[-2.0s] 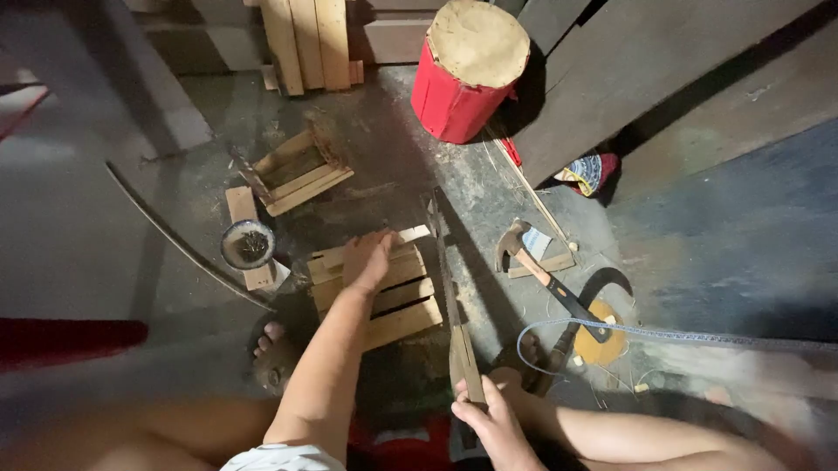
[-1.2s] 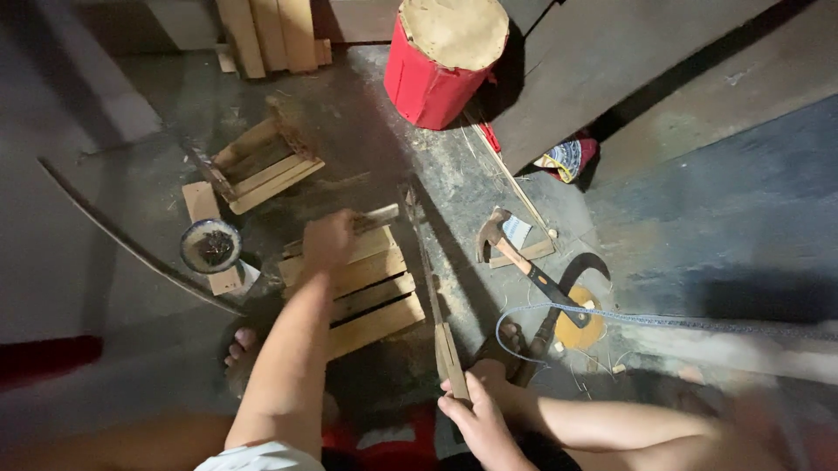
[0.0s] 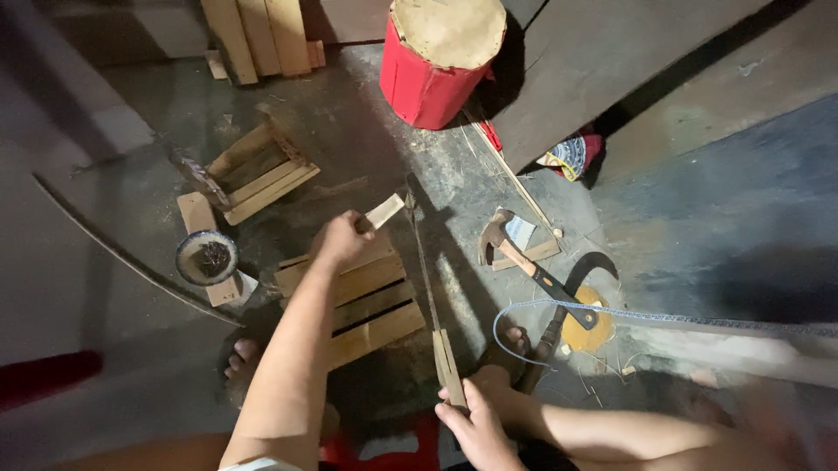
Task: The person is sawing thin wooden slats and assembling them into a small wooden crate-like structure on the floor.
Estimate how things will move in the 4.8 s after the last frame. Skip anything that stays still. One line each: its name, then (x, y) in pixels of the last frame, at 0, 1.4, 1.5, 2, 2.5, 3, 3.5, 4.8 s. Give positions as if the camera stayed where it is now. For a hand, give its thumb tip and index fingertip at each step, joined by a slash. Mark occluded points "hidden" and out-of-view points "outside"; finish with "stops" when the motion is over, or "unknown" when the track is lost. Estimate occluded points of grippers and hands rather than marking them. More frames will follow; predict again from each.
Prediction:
hand saw with wooden handle: (433, 311) (429, 309) (429, 306) (425, 290) (430, 311) (412, 267) (401, 235) (430, 305)
short pale wooden slat: (372, 218) (379, 252) (379, 252) (380, 250) (381, 252) (380, 252) (380, 251) (375, 243)
left hand: (373, 235)/(367, 225) (370, 234)/(367, 250) (369, 233)/(365, 251) (371, 232)/(364, 247) (368, 235)/(365, 246) (367, 233)/(362, 248) (368, 235)/(365, 251) (364, 236)/(371, 245)
right hand: (440, 407)/(442, 399) (459, 408)/(454, 398) (461, 406)/(455, 394) (455, 378)/(448, 371) (462, 423)/(476, 393) (432, 359)/(429, 350) (418, 314)/(426, 330) (473, 381)/(472, 410)

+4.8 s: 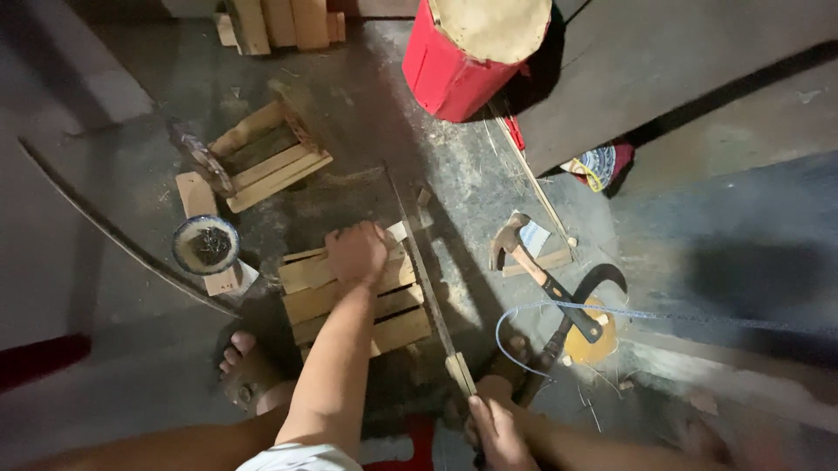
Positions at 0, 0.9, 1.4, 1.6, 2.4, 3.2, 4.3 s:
hand saw with wooden handle: (436, 311) (415, 247) (432, 307) (444, 324) (440, 311) (412, 226) (413, 233)
right hand: (475, 396)/(471, 424) (438, 334)/(443, 361) (462, 406)/(473, 397) (490, 422)/(477, 415) (472, 403)/(472, 397) (432, 305)/(428, 326) (439, 315)/(434, 325)

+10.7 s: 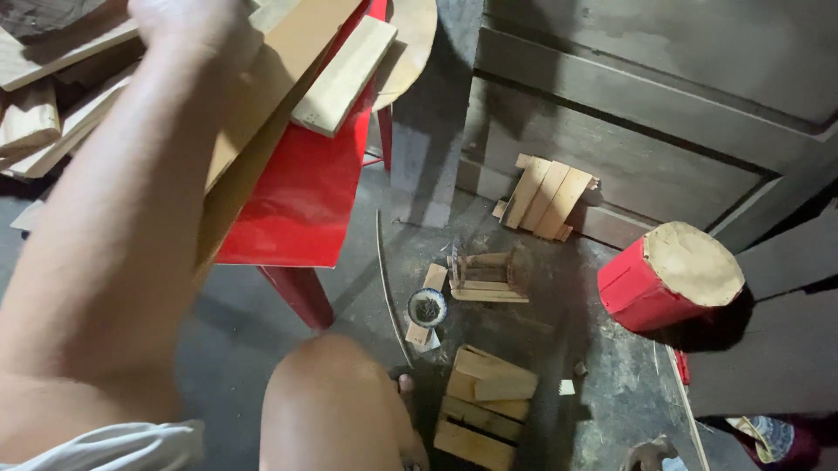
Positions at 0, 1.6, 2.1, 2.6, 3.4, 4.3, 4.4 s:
hand saw with wooden handle: hidden hidden hidden (512, 448) (584, 453) (565, 455) (569, 457)
short pale wooden slat: (504, 389) (504, 389) (504, 389) (504, 389) (527, 399) (530, 387) (535, 388)

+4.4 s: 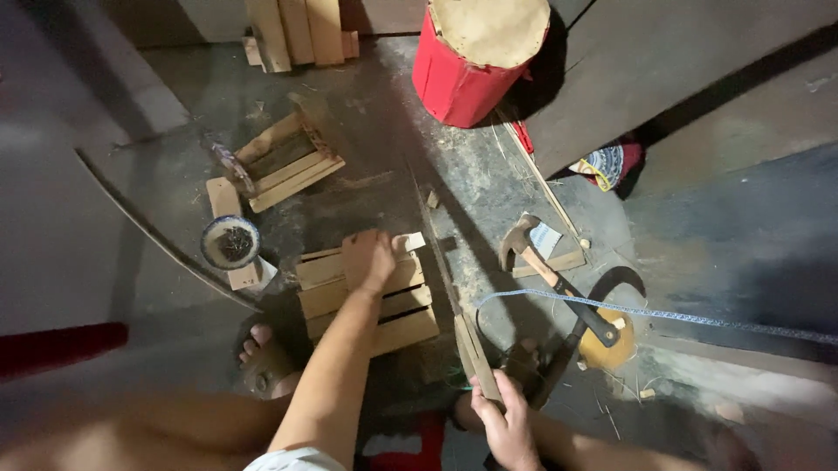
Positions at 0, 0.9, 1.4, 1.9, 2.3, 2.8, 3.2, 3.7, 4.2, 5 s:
hand saw with wooden handle: (449, 288) (442, 297) (429, 256) (437, 301) (422, 233) (427, 251) (442, 314) (428, 268) (418, 222) (424, 256)
left hand: (398, 235)/(386, 247) (391, 228)/(380, 247) (382, 233)/(377, 250) stops
right hand: (477, 393)/(471, 385) (471, 391)/(465, 387) (457, 355)/(452, 357) (457, 413)/(466, 385) (437, 332)/(435, 328) (440, 339)/(439, 341) (458, 398)/(450, 401) (451, 360)/(453, 376) (438, 306)/(442, 334) (449, 343)/(450, 381)

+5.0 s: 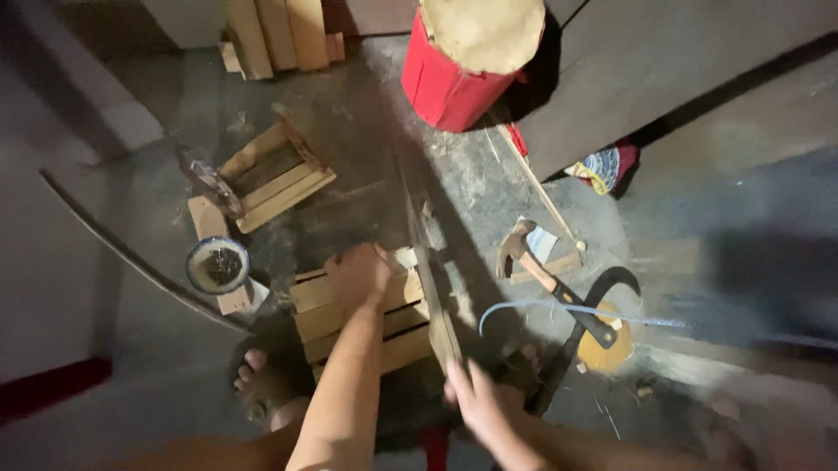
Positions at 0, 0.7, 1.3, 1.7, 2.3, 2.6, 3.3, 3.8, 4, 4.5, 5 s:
hand saw with wooden handle: (424, 268) (423, 257) (444, 320) (442, 311) (451, 337) (424, 256) (422, 257) (443, 314) (417, 241) (441, 313) (436, 301)
right hand: (453, 358)/(455, 397) (450, 348)/(454, 386) (479, 417)/(482, 435) (476, 412)/(478, 428) (490, 444)/(486, 452) (453, 344)/(463, 368) (444, 331)/(446, 355) (478, 405)/(482, 432) (439, 324)/(445, 346) (473, 400)/(464, 412) (467, 395)/(461, 407)

